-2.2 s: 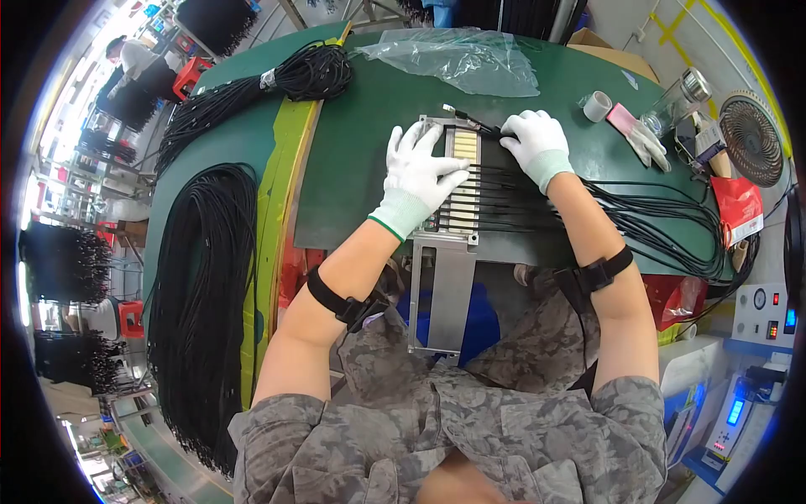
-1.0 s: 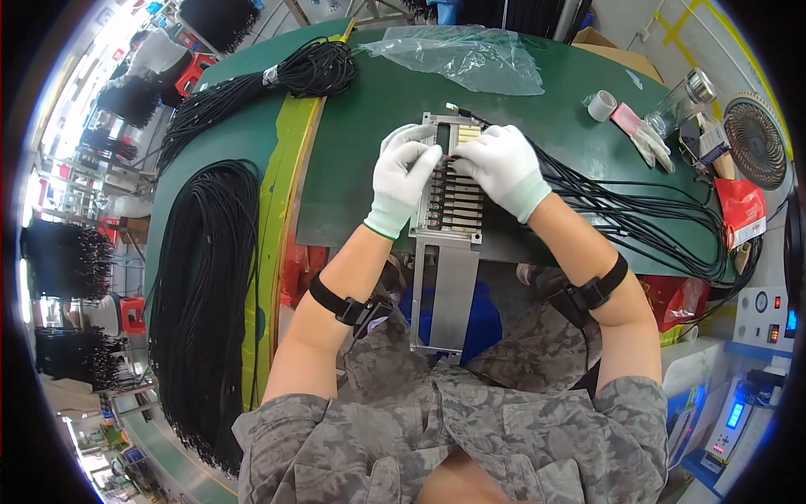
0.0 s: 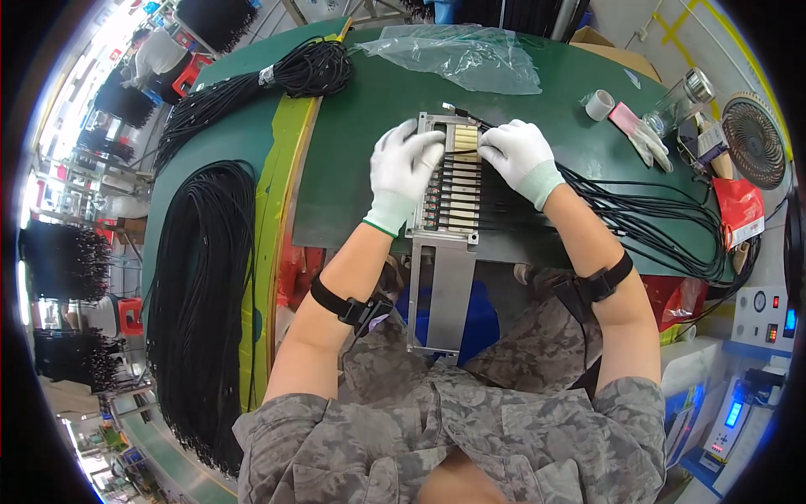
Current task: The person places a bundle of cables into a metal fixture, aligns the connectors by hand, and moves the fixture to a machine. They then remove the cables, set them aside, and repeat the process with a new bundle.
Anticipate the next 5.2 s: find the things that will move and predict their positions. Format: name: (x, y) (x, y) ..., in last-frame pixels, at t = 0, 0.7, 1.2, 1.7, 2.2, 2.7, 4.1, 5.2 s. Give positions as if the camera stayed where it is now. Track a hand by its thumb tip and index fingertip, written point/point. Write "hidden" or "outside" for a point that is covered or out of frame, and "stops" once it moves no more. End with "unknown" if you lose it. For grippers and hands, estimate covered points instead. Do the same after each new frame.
left hand: (442, 150)/(436, 137) (462, 172)/(460, 155) (458, 149)/(453, 143) (450, 151)/(440, 150) (436, 139)/(432, 138) (467, 156)/(466, 138) (455, 150)/(451, 151) (437, 132)/(431, 132)
right hand: (482, 151)/(486, 149) (525, 140)/(532, 136) (494, 145)/(493, 137) (467, 165)/(469, 154) (496, 154)/(504, 153) (490, 156)/(498, 155) (465, 165)/(470, 152) (507, 144)/(511, 141)

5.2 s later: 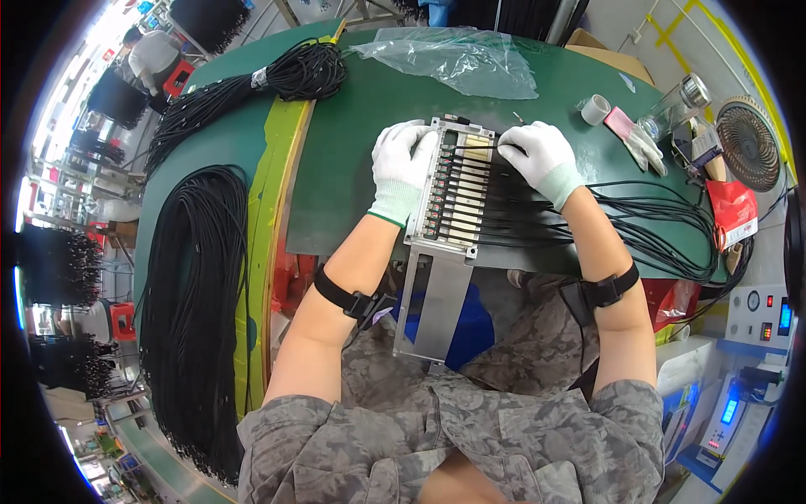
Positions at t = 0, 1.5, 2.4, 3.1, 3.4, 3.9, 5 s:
left hand: (433, 137)/(428, 137) (438, 140)/(431, 135) (469, 159)/(467, 140) (434, 131)/(430, 130) (450, 143)/(444, 142) (434, 131)/(432, 135) (430, 130)/(428, 123)
right hand: (503, 149)/(507, 146) (494, 159)/(492, 153) (497, 150)/(498, 142) (508, 151)/(500, 137) (469, 151)/(470, 139) (495, 147)/(493, 139) (497, 148)/(487, 142)

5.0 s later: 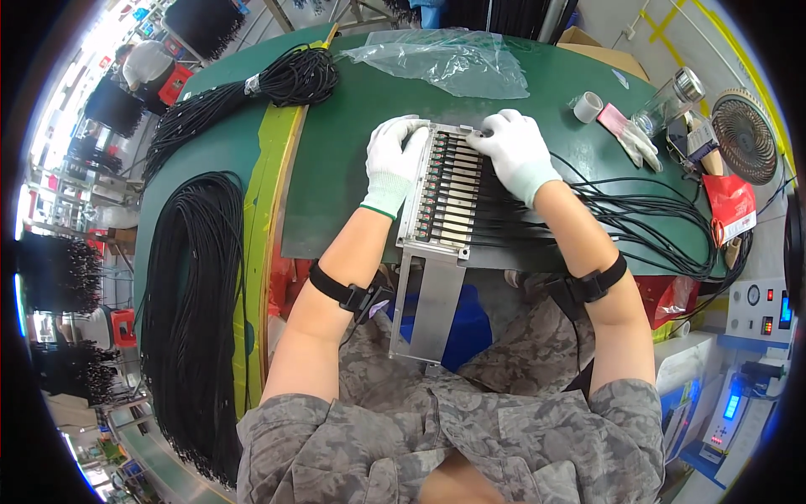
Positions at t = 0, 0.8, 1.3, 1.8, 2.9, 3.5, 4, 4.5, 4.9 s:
hinged metal fixture: (445, 193) (444, 191) (448, 181) (439, 191) (439, 191) (439, 191) (448, 177) (488, 213) hidden
hinged metal fixture: hidden hidden hidden hidden (670, 419) (598, 328) (475, 256) (481, 287) (483, 227)
bundle of black cables: (602, 214) (602, 214) (602, 214) (602, 214) (602, 214) (602, 214) (649, 217) (640, 264) (721, 375)
bundle of black cables: hidden hidden hidden (593, 425) (605, 425) (575, 371) (542, 327) (528, 351) (520, 329)
left hand: (422, 132)/(420, 125) (375, 185)/(378, 174) (378, 191)/(381, 177) (364, 217)/(374, 203) (466, 304)/(477, 297) (543, 369)/(567, 321) (447, 261)/(456, 239) (446, 278)/(460, 257) (438, 206)/(455, 190)
right hand: (489, 149)/(480, 143) (434, 331)/(405, 324) (490, 160)/(490, 136) (686, 376)/(688, 376) (675, 445)/(659, 450) (687, 301)/(670, 284) (444, 133)/(460, 115) (530, 164)/(547, 143) unknown

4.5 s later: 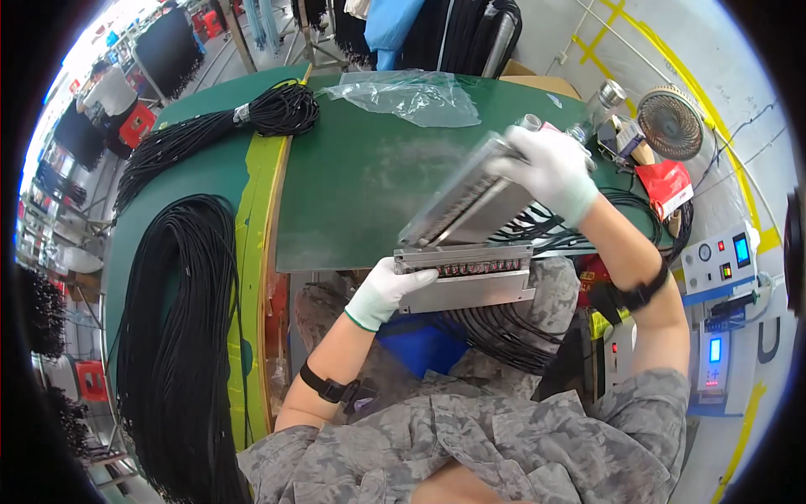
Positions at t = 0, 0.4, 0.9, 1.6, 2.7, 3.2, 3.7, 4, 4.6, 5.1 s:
hinged metal fixture: (476, 195) hidden (714, 383) (668, 387) (705, 367) stops
hinged metal fixture: (463, 278) (452, 226) (424, 188) (410, 188) (409, 188) (405, 190) (417, 197) (429, 201) (439, 204) (432, 205)
bundle of black cables: (592, 229) (689, 302) (649, 405) (600, 414) (648, 396) stops
bundle of black cables: (510, 338) (500, 317) (490, 312) (485, 317) (497, 321) (498, 320) (513, 318) (512, 317) (569, 327) (569, 327)
left hand: (433, 273)/(441, 256) (420, 212)/(432, 198) (396, 173)/(404, 173) (383, 173)/(391, 173) (380, 173)/(389, 176) (369, 175)/(375, 175) (381, 197)/(370, 174) (383, 233)/(378, 190) (392, 232)/(380, 184) (266, 230)/(257, 213)

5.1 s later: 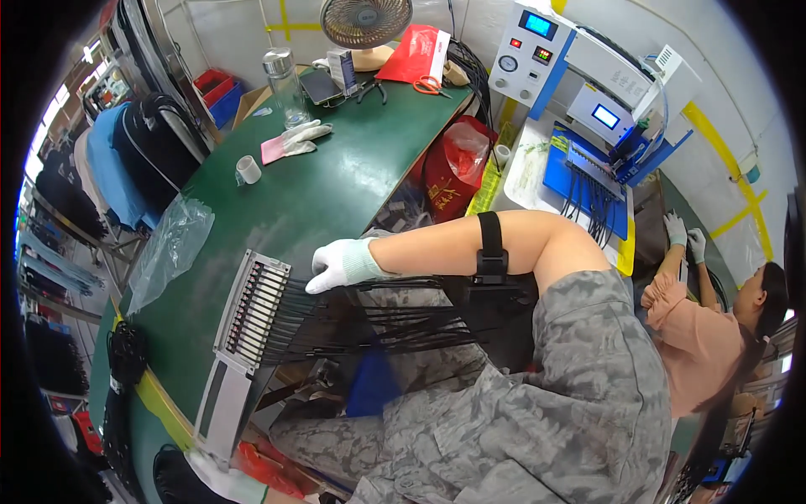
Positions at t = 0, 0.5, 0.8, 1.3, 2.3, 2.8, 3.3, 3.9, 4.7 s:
hinged metal fixture: (252, 315) (249, 325) (250, 323) (252, 324) (249, 322) (249, 322) (246, 329) (224, 340) (224, 337)
bundle of black cables: (390, 321) (378, 336) (363, 345) (329, 354) (319, 376) (180, 284) (198, 267) stops
left hand: (201, 452)/(186, 451) (260, 381)/(214, 353) (259, 381)/(214, 353) (257, 383)/(214, 355) (179, 390)/(200, 384) (130, 417)/(133, 401) (187, 390)/(194, 401) (275, 448)/(267, 449) outside
right hand: (295, 307)/(306, 287) (296, 335)/(308, 340) (279, 353)/(287, 370) (300, 364)/(305, 375) (398, 363)/(384, 347) (194, 164)/(187, 163) (258, 297)/(233, 282) (252, 324)/(223, 313) (253, 310)/(224, 301)

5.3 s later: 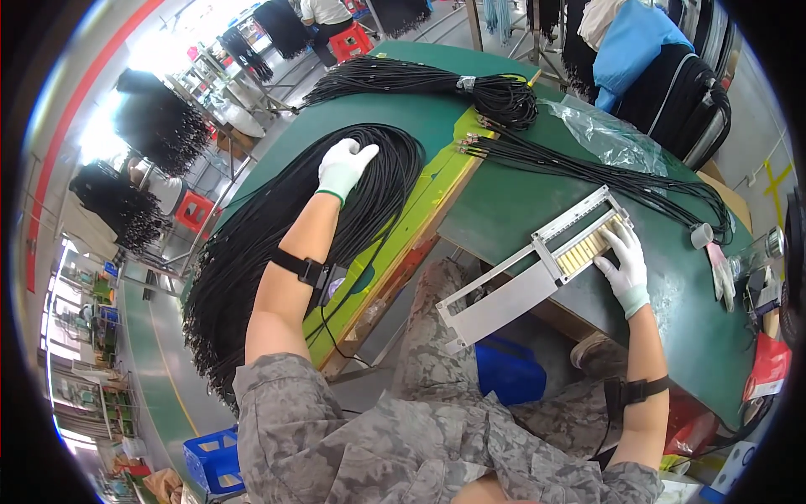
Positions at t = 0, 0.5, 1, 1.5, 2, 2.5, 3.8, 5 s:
left hand: (375, 148)/(355, 152) (353, 147)/(355, 153) (364, 149)/(356, 153) (342, 147)/(353, 151) (342, 148)/(350, 154) (368, 154)/(356, 155) (364, 153)/(352, 153) (358, 143)/(351, 146)

